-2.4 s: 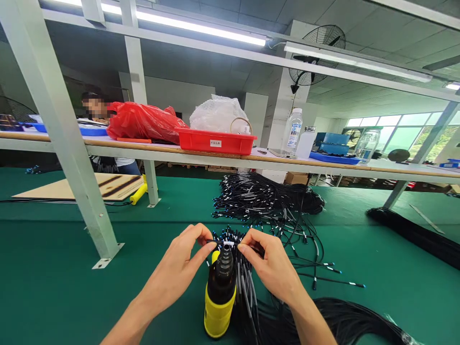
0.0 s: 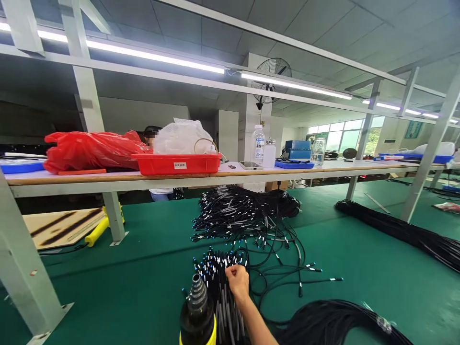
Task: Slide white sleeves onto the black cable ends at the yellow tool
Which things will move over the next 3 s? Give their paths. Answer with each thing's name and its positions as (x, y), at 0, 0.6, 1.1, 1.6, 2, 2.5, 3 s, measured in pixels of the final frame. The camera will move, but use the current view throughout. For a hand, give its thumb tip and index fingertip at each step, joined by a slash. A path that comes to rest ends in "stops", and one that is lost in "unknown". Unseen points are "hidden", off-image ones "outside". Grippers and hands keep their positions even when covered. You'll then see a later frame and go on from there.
black cable with white sleeve: hidden hidden (196, 296) (198, 274) (198, 274) (198, 276) (196, 280)

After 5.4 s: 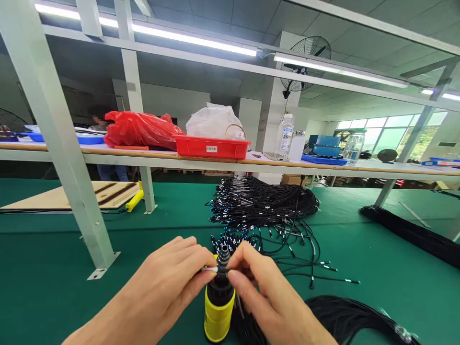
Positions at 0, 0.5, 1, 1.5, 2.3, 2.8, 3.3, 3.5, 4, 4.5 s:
black cable with white sleeve: (218, 270) (225, 249) (225, 244) (226, 244) (225, 245) (226, 243) (224, 245) stops
left hand: (217, 281)/(216, 279) (211, 244)/(195, 266) (214, 237)/(202, 257) (216, 238)/(207, 253) (215, 237)/(204, 260) (216, 239)/(211, 248) (214, 240)/(209, 252) (215, 241)/(211, 246) (212, 235)/(200, 258) (211, 234)/(199, 257)
right hand: (233, 275)/(229, 283) (235, 246)/(244, 254) (235, 242)/(241, 248) (236, 244)/(243, 247) (236, 243)/(236, 257) (239, 244)/(236, 251) (237, 244)/(236, 256) (238, 246)/(236, 253) (237, 242)/(238, 262) (236, 241)/(238, 263)

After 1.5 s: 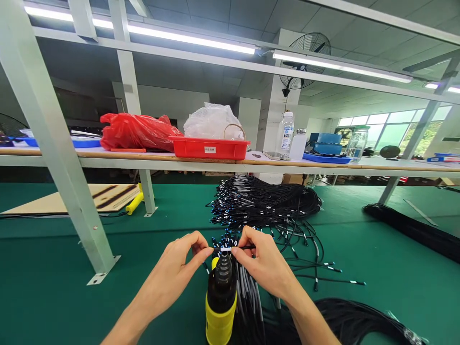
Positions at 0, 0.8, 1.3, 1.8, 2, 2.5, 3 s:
left hand: (215, 244)/(206, 259) (214, 243)/(203, 267) (215, 245)/(210, 254) (213, 245)/(208, 259) (214, 247)/(211, 251) (211, 241)/(199, 265) (210, 240)/(198, 264)
right hand: (236, 249)/(243, 253) (237, 248)/(237, 263) (239, 249)/(237, 256) (237, 250)/(236, 262) (239, 251)/(237, 259) (237, 247)/(238, 269) (237, 247)/(239, 270)

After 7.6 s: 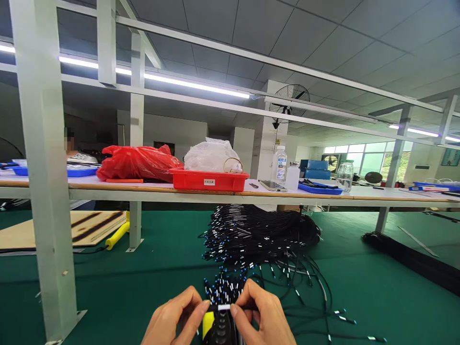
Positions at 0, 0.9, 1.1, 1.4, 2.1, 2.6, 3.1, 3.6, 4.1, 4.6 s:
black cable with white sleeve: (224, 307) (223, 307) (223, 307) (224, 307) (225, 306) (225, 305) (225, 304) (224, 305) (223, 308) (224, 318)
right hand: (228, 304)/(238, 316) (237, 307)/(236, 317) (240, 306)/(238, 324) (241, 306)/(239, 320) (240, 305)/(237, 320) (242, 306)/(237, 319) (241, 304)/(240, 320) (240, 308)/(239, 320) (239, 297)/(240, 338) (237, 318)/(243, 344)

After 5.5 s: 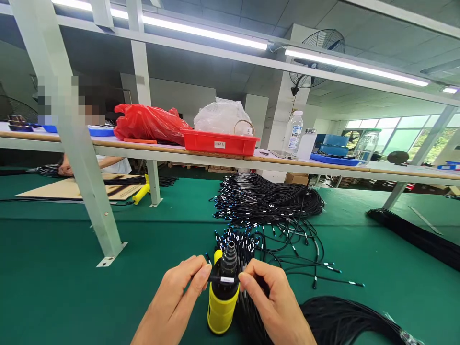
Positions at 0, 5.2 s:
left hand: (211, 269)/(203, 289) outside

